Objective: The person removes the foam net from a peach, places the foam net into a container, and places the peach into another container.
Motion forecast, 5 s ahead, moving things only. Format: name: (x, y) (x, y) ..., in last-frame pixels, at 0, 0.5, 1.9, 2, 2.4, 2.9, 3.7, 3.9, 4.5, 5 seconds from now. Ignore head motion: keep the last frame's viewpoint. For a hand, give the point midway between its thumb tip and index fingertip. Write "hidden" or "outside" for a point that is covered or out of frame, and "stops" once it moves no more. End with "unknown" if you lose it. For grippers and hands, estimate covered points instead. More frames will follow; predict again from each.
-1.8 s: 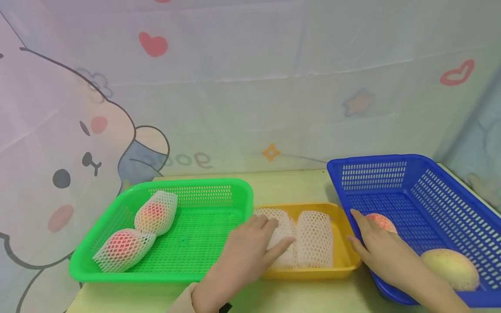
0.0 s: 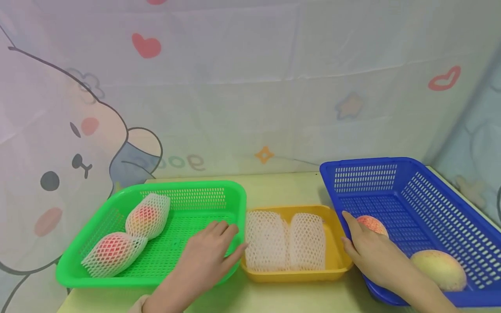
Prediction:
left hand: (241, 235) (232, 238) (215, 230) (215, 229) (210, 219) (203, 209) (191, 200) (189, 197) (182, 189) (174, 191)

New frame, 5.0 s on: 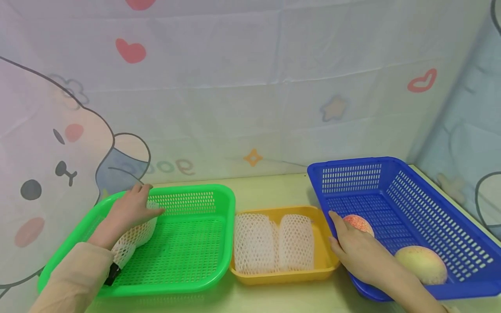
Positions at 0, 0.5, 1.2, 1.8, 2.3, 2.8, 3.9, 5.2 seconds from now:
yellow and red peach: (141, 231) (141, 231) (141, 231) (142, 221) (142, 222) (143, 222) (149, 217) (167, 211)
white foam net: (143, 229) (143, 229) (143, 229) (145, 218) (145, 219) (146, 220) (152, 215) (169, 208)
left hand: (163, 195) (161, 199) (152, 205) (147, 212) unknown

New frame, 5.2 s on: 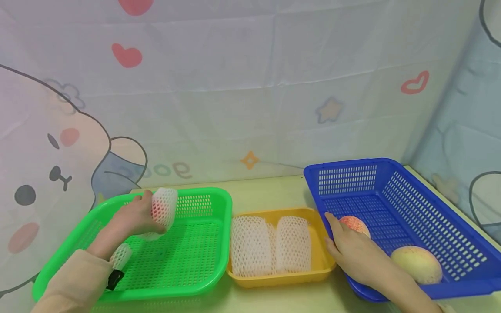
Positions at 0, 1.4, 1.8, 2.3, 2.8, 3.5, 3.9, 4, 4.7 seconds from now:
yellow and red peach: (157, 213) (178, 210) (182, 210) (188, 212) (195, 217) (206, 228) (213, 234) (217, 238) (225, 253)
white foam net: (161, 210) (183, 206) (188, 207) (193, 210) (201, 214) (212, 224) (219, 231) (222, 233) (230, 249)
left hand: (162, 208) (183, 206) (187, 209) (192, 212) (199, 215) (211, 225) (220, 232) (222, 234) (229, 248)

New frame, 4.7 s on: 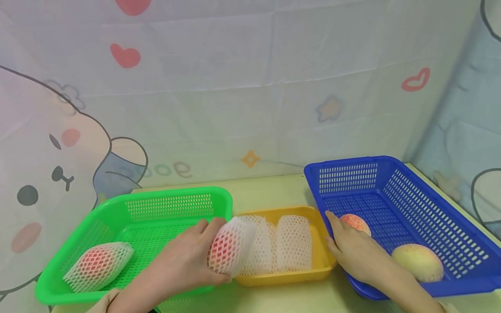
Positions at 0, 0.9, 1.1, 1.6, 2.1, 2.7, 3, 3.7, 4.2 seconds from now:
yellow and red peach: (225, 251) (241, 256) (246, 255) (254, 256) (260, 263) (271, 269) (273, 271) (276, 270) (278, 269)
white foam net: (231, 248) (246, 252) (251, 252) (259, 253) (266, 260) (277, 268) (278, 270) (281, 271) (282, 272)
left hand: (230, 247) (243, 250) (248, 250) (256, 250) (263, 259) (267, 263) (268, 263) (269, 264) (272, 264)
right hand: (320, 220) (320, 220) (320, 220) (319, 221) (313, 227) (299, 241) (297, 248) (288, 259) (280, 264)

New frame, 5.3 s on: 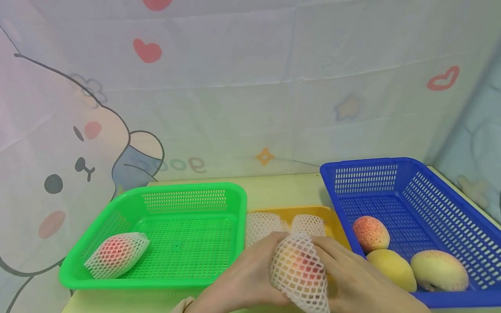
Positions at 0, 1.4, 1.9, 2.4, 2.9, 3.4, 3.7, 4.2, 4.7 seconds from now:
yellow and red peach: (297, 267) (302, 269) (304, 268) (309, 266) (313, 265) (319, 259) (322, 255) (329, 250) (334, 246)
white foam net: (299, 271) (301, 272) (301, 271) (301, 269) (302, 267) (305, 260) (307, 255) (307, 249) (307, 245)
left hand: (292, 261) (285, 265) (282, 265) (278, 262) (279, 254) (276, 253) (275, 251) (271, 249) (273, 243)
right hand: (295, 267) (300, 271) (303, 270) (309, 266) (314, 258) (317, 253) (320, 250) (324, 244) (326, 240)

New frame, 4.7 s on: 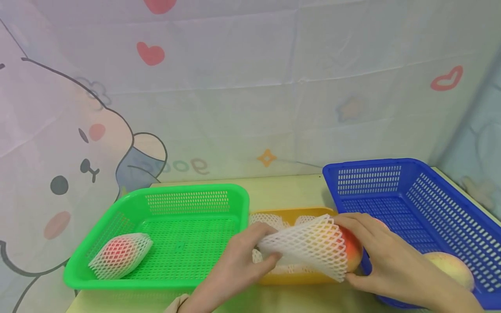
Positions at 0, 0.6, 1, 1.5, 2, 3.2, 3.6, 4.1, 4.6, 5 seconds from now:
yellow and red peach: (337, 248) (342, 246) (347, 242) (353, 239) (357, 236) (372, 227) (378, 227) (386, 228) (398, 225) (406, 224)
white foam net: (309, 246) (308, 245) (305, 242) (300, 238) (296, 234) (300, 222) (308, 223) (315, 222) (318, 222) (322, 224)
left hand: (275, 244) (274, 244) (272, 243) (269, 239) (268, 238) (281, 240) (294, 241) (306, 238) (311, 234) (317, 232)
right hand: (329, 242) (331, 236) (335, 234) (340, 232) (346, 234) (360, 226) (367, 225) (373, 224) (384, 222) (391, 220)

